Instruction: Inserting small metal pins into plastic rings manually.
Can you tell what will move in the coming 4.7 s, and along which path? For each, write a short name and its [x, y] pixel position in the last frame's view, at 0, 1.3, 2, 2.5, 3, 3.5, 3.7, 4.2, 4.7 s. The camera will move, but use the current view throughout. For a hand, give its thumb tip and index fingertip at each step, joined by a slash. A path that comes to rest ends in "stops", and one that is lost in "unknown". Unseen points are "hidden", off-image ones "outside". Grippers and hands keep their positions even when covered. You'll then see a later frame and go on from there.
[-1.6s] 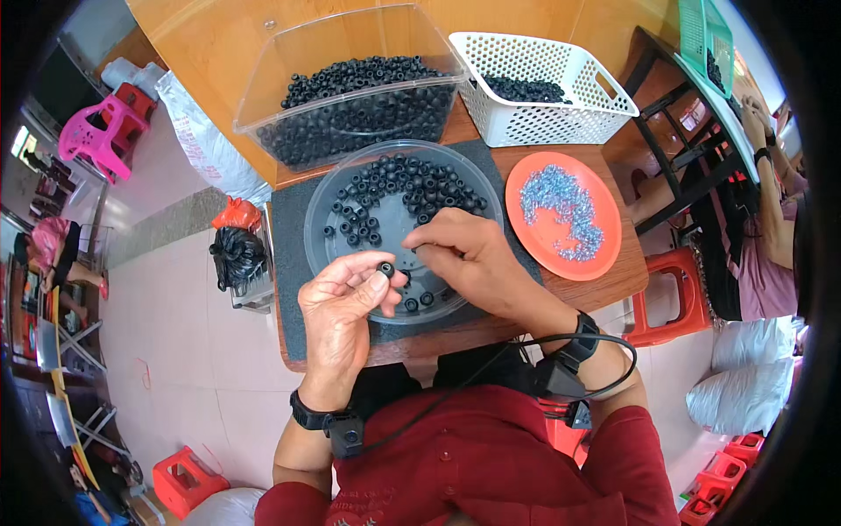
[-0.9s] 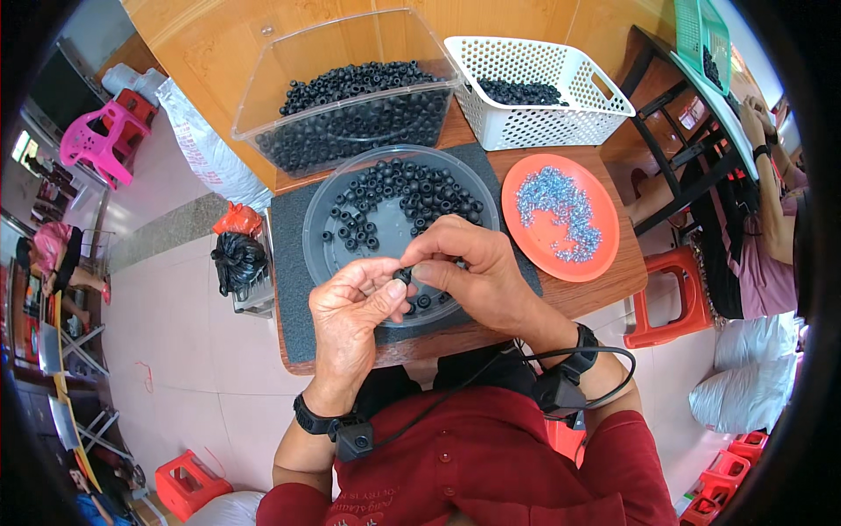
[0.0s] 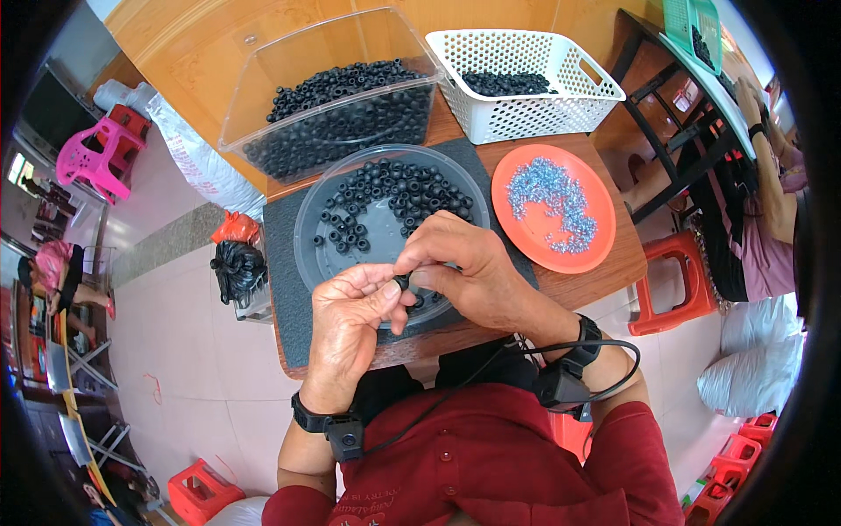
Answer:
black plastic ring: [401, 281] [409, 283] [411, 279] [412, 277] [427, 250] [555, 52] hidden hidden hidden
left hand: [394, 282]/[401, 269] [398, 276]/[411, 275] [392, 272]/[400, 266] [396, 277]/[422, 287] [404, 253]/[421, 261] [387, 282]/[388, 265] [390, 285]/[390, 271] [396, 285]/[394, 269] [390, 286]/[387, 274]
right hand: [416, 278]/[406, 268] [419, 277]/[418, 269] [404, 296]/[407, 258] [419, 297]/[417, 261] [435, 268]/[431, 245] [549, 58]/[551, 45] [546, 52]/[566, 22] [431, 269]/[428, 252] [409, 279]/[409, 269]

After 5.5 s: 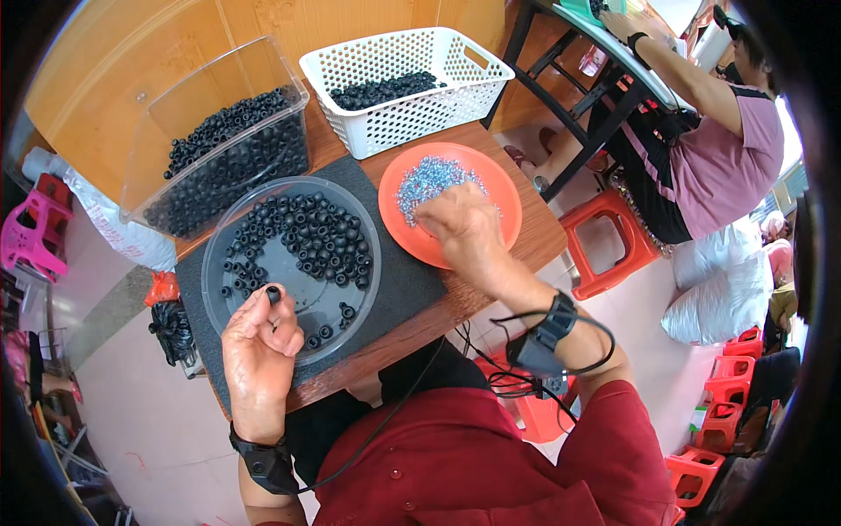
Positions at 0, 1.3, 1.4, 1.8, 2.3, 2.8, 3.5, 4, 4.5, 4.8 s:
black plastic ring: [273, 295] [281, 300] [281, 299] [279, 298] [281, 299] [282, 298] [282, 299] [285, 298] [301, 306] [307, 313]
left hand: [257, 295]/[274, 291] [264, 299]/[280, 294] [264, 300]/[281, 294] [264, 298]/[279, 293] [265, 299]/[281, 294] [266, 298]/[281, 292] [267, 297]/[282, 292] [273, 300]/[288, 294] [299, 311]/[299, 292] [311, 320]/[303, 298]
right hand: [434, 218]/[422, 213] [447, 237]/[442, 235] [448, 235]/[443, 234] [453, 233]/[448, 224] [446, 234]/[451, 228] [447, 230]/[439, 224] [441, 239]/[439, 238] [436, 235]/[432, 229] [332, 304]/[331, 288] [328, 313]/[327, 300]

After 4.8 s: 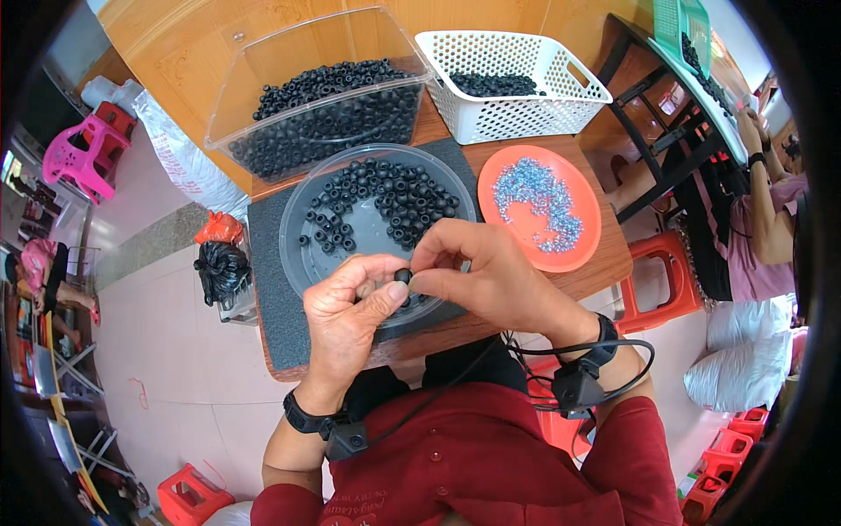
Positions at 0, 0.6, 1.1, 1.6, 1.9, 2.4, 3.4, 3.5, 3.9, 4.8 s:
black plastic ring: [402, 276] [399, 274] [372, 249] [367, 243] [356, 240] [352, 240] [377, 265] [383, 270] [392, 274] [396, 277]
small black pin: hidden hidden [365, 292] [378, 281] [377, 279] [374, 285] [397, 267] [394, 264] hidden hidden
left hand: [403, 284]/[400, 261] [403, 285]/[399, 264] [359, 253]/[376, 252] [350, 243]/[368, 242] [343, 241]/[364, 240] [338, 245]/[363, 240] [364, 265]/[376, 252] [376, 272]/[384, 258] [394, 279]/[397, 263] [394, 276]/[398, 264]
right hand: [425, 280]/[426, 267] [417, 280]/[420, 268] [406, 270]/[413, 267] [400, 288]/[386, 271] [403, 288]/[386, 267] [386, 290]/[384, 280] [410, 272]/[413, 257] [410, 266]/[413, 254] [407, 269]/[409, 265] [418, 273]/[411, 263]

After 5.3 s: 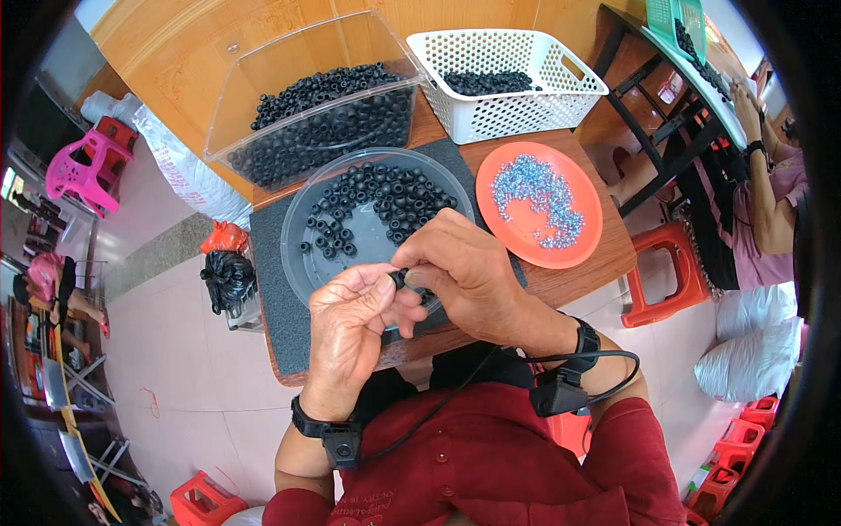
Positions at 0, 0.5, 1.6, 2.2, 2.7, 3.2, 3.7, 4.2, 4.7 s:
black plastic ring: [397, 279] [409, 282] [413, 280] [439, 226] [502, 90] hidden hidden hidden hidden
black plastic ring: [390, 310] [390, 310] [390, 310] [390, 310] [387, 302] [385, 295] [393, 283] [400, 282] [398, 288]
left hand: [385, 277]/[398, 269] [402, 281]/[412, 277] [402, 281]/[422, 279] [359, 257]/[370, 253] [412, 309]/[431, 279] [378, 302]/[389, 279] [392, 290]/[396, 282] [391, 280]/[400, 269] [398, 286]/[399, 280]
right hand: [417, 272]/[412, 261] [421, 284]/[415, 269] [414, 298]/[427, 280] [428, 253]/[444, 242] [485, 97]/[497, 109] [494, 57]/[512, 46] [452, 225]/[448, 207] [416, 281]/[412, 268] [472, 252]/[468, 245]

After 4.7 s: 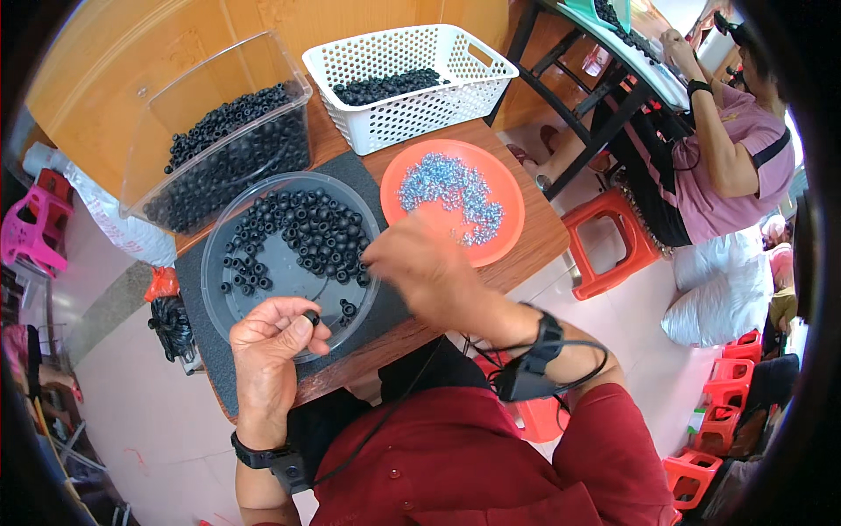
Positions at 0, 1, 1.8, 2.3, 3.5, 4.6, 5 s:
black plastic ring: [310, 318] [304, 311] [299, 308] [284, 302] [264, 299] stops
left hand: [310, 316]/[313, 309] [302, 310]/[306, 302] [301, 307]/[305, 293] [288, 302]/[292, 285] [266, 298]/[274, 285] [280, 296]/[282, 285] [274, 296]/[273, 282]
right hand: [383, 267]/[376, 261] [436, 229]/[432, 226] [328, 307]/[326, 295] [304, 295]/[311, 284] [311, 282]/[312, 273] [305, 309]/[289, 294] [303, 312]/[297, 296]

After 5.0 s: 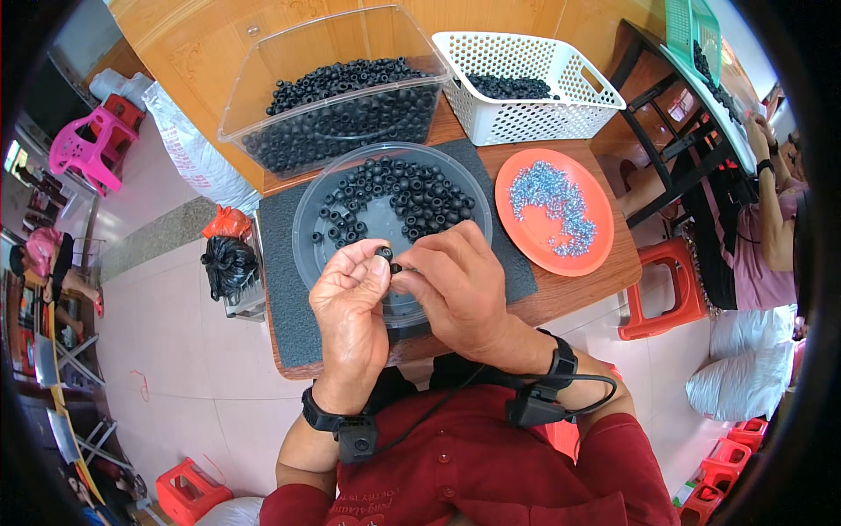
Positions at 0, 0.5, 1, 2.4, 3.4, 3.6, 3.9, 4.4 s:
black plastic ring: [384, 254] [394, 259] [399, 263] [416, 272] [418, 276] [420, 271] [419, 269] [460, 179]
small black pin: [396, 268] [404, 272] [411, 257] hidden hidden hidden hidden hidden
left hand: [381, 255]/[382, 241] [389, 263]/[390, 247] [394, 267]/[398, 250] [412, 272]/[420, 262] [403, 268]/[413, 270] [406, 269]/[427, 288] [409, 264]/[432, 281] [399, 261]/[419, 257]
right hand: [408, 277]/[412, 260] [414, 277]/[417, 264] [422, 266]/[428, 254] [432, 275]/[431, 261] [419, 291]/[424, 262] [427, 288]/[432, 256] [426, 292]/[427, 256] [462, 206]/[460, 189]

